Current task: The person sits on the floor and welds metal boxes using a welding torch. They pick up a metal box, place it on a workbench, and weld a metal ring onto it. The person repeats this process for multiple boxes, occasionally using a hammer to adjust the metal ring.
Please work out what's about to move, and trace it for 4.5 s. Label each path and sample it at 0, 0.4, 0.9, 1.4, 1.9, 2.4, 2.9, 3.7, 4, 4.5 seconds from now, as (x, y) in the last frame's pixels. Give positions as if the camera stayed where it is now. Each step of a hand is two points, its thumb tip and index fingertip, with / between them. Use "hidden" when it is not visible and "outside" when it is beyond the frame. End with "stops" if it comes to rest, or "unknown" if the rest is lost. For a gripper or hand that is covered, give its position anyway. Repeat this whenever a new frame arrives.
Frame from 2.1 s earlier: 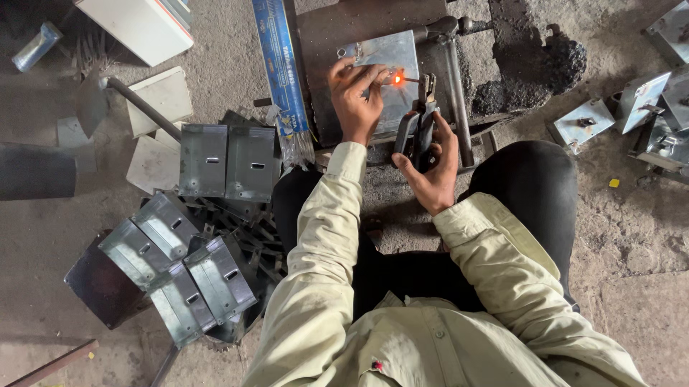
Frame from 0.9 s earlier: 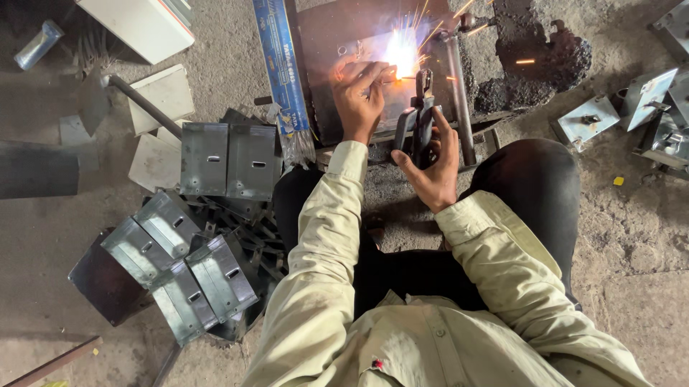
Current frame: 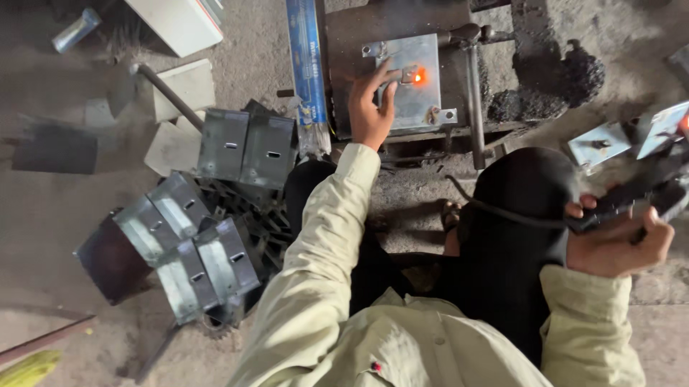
black welding electrode holder: (635, 191) (586, 213) (604, 223) stops
galvanized metal box: (409, 82) (394, 82) (389, 58) (413, 130) (417, 125) (404, 103) (418, 129) (415, 124) stops
steel ring with tab: (410, 76) (410, 76) (376, 55) (412, 125) (428, 123) (392, 133) (424, 138) (421, 117) (422, 114) (421, 125)
left hand: (393, 81)/(390, 59) (429, 138)/(361, 113) (397, 83)/(333, 97) (359, 151)/(418, 149) (369, 147)/(426, 148) (357, 142)/(399, 127) (370, 156)/(415, 154) (364, 153)/(418, 147) (363, 154)/(421, 152) (372, 148)/(420, 149)
right hand: (647, 217)/(631, 189) (614, 216)/(582, 225) (651, 217)/(650, 219) (428, 141)/(459, 96) (433, 94)/(465, 57) (400, 174)/(393, 150) (455, 119)/(461, 99) (441, 93)/(466, 73) (441, 91)/(467, 73) (441, 107)/(451, 96)

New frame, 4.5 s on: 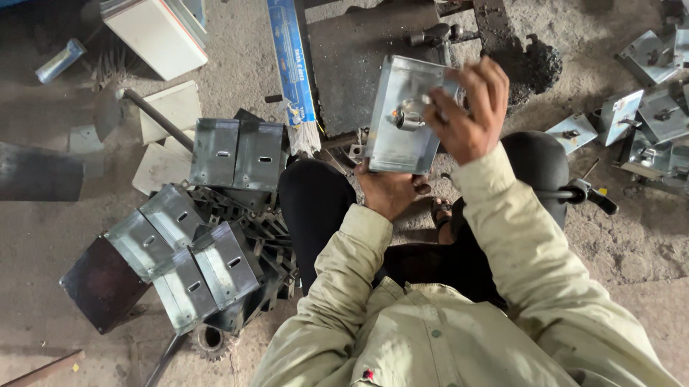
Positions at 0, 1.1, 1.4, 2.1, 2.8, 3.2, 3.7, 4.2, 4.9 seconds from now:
black welding electrode holder: (595, 197) (633, 152) (487, 106) (426, 102) (422, 102) (423, 108) (424, 106) (440, 107) (392, 106)
galvanized metal box: (409, 115) (401, 86) (397, 84) (395, 78) stops
steel ring with tab: (411, 113) (402, 80) (400, 79) (397, 73) stops
left hand: (367, 151)/(412, 149) (362, 128)/(356, 63) (363, 128)/(347, 68) (372, 129)/(364, 111) (354, 121)/(347, 115) (353, 123)/(348, 117) (355, 122)/(350, 119) (326, 104)/(314, 101) (301, 107)/(307, 98)
right hand: (428, 99)/(436, 87) (655, 159)/(625, 142) (479, 111)/(502, 89) (402, 135)/(435, 98) (397, 138)/(429, 100) (396, 141)/(429, 105) (398, 141)/(430, 101) (408, 133)/(447, 98) (416, 141)/(405, 116)

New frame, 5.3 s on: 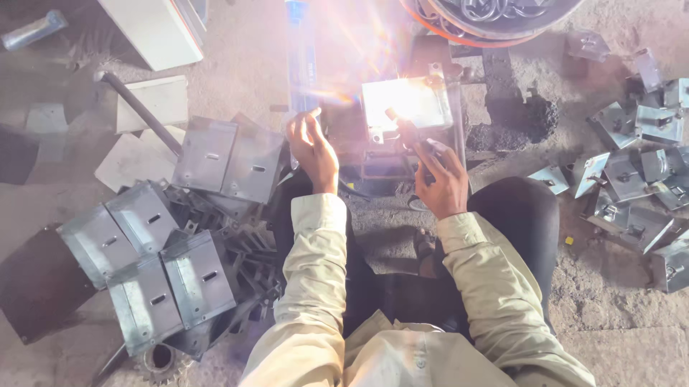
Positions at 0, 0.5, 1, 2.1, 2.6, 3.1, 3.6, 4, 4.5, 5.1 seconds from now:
black welding electrode holder: (412, 138) (411, 135) (413, 133) (413, 132) (412, 130) (414, 130) (416, 128) (463, 147) (585, 247) (564, 262)
left hand: (310, 118)/(317, 111) (307, 117)/(317, 112) (306, 118)/(316, 112) (302, 115)/(317, 107) (300, 116)/(316, 108) (302, 115)/(315, 108) (300, 116)/(311, 108) (301, 115)/(311, 102) (370, 143)/(354, 75) (373, 124)/(348, 74)
right hand: (424, 166)/(415, 143) (422, 162)/(417, 140) (426, 161)/(420, 140) (428, 163)/(421, 140) (427, 161)/(421, 138) (429, 158)/(422, 139) (430, 160)/(423, 139) (469, 168)/(479, 154) (595, 259)/(571, 253) (524, 235)/(528, 246)

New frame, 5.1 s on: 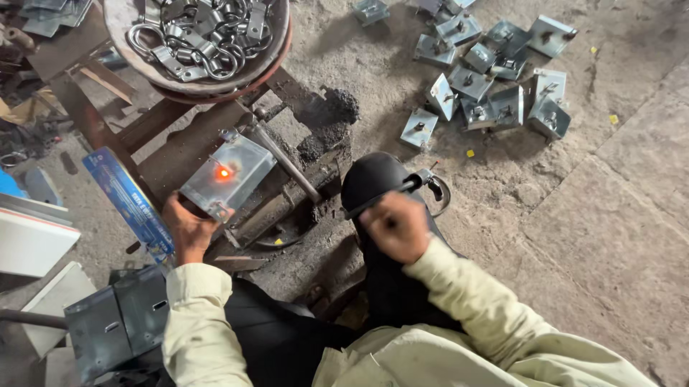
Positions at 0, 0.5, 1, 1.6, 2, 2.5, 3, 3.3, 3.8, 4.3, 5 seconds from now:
galvanized metal box: (227, 177) (343, 100) hidden hidden hidden hidden hidden hidden hidden hidden hidden
galvanized metal box: outside outside outside outside outside (208, 217) (208, 199) (249, 235) (246, 227) stops
steel ring with tab: (222, 172) (348, 98) hidden hidden hidden hidden hidden hidden hidden hidden hidden
steel ring with tab: hidden hidden hidden hidden hidden hidden hidden hidden hidden (215, 101) (255, 202)
left hand: (227, 209)/(174, 192) (339, 259)/(342, 216) (214, 343)/(191, 334) outside outside (235, 233)/(223, 215) (258, 214)/(256, 206) (288, 265)/(289, 257) (266, 113)/(226, 70) (234, 110)/(222, 102) (249, 211)/(248, 212)
right hand: (367, 216)/(377, 222) (322, 334)/(332, 326) (360, 319)/(353, 305) (350, 326)/(342, 306) (353, 325)/(343, 304) (353, 317)/(346, 300) (349, 313)/(342, 295) (349, 313)/(338, 295) (342, 316)/(333, 300) (345, 318)/(336, 304) (264, 202)/(259, 191)

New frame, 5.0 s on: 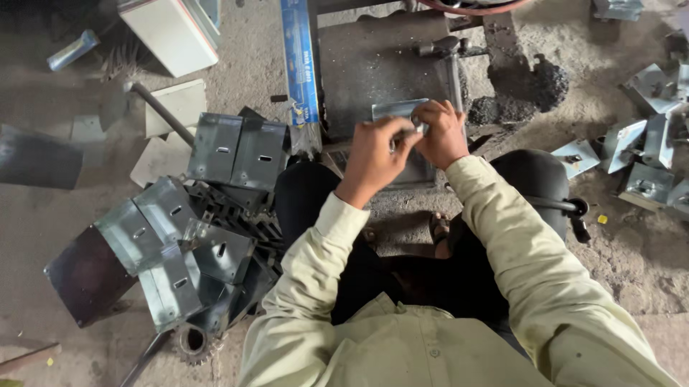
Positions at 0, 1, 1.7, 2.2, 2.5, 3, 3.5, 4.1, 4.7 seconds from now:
black welding electrode holder: (578, 219) (578, 219) (578, 219) (578, 219) (578, 219) (583, 230) (588, 240) (475, 111) (408, 125)
galvanized metal box: (404, 134) (389, 121) (372, 99) (368, 100) (352, 87) (369, 97) stops
steel ring with tab: (415, 128) (394, 131) (390, 117) (389, 119) (373, 85) (370, 88) (369, 88) (372, 95) (377, 97)
ball-peen hammer: (454, 82) (455, 126) (448, 127) (414, 132) (432, 113) (434, 91) stops
left hand: (419, 132)/(414, 132) (401, 137)/(388, 145) (367, 52)/(362, 72) (365, 54)/(363, 84) (328, 53)/(346, 77) (366, 114)/(365, 122) (367, 86)/(369, 77) (379, 92)/(369, 84) (376, 95)/(373, 88)
right hand: (411, 134)/(414, 122) (453, 172)/(464, 160) (442, 178)/(452, 141) (421, 181)/(432, 146) (434, 155)/(438, 134) (554, 146)/(561, 141) (608, 243)/(565, 234) (500, 115)/(485, 112) (385, 147)/(420, 121)

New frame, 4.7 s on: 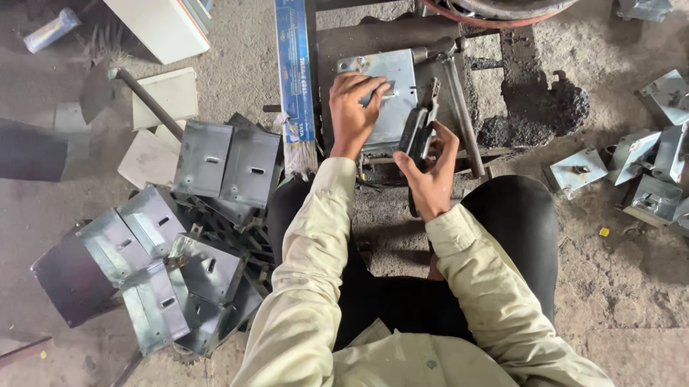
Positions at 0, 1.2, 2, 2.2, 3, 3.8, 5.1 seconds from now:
black welding electrode holder: (420, 127) (403, 129) (400, 131) stops
right hand: (393, 152)/(434, 122) (378, 159)/(418, 124) (378, 159)/(416, 126) (376, 160)/(424, 124) (371, 161)/(418, 124) (373, 159)/(413, 125) (369, 155)/(416, 119)

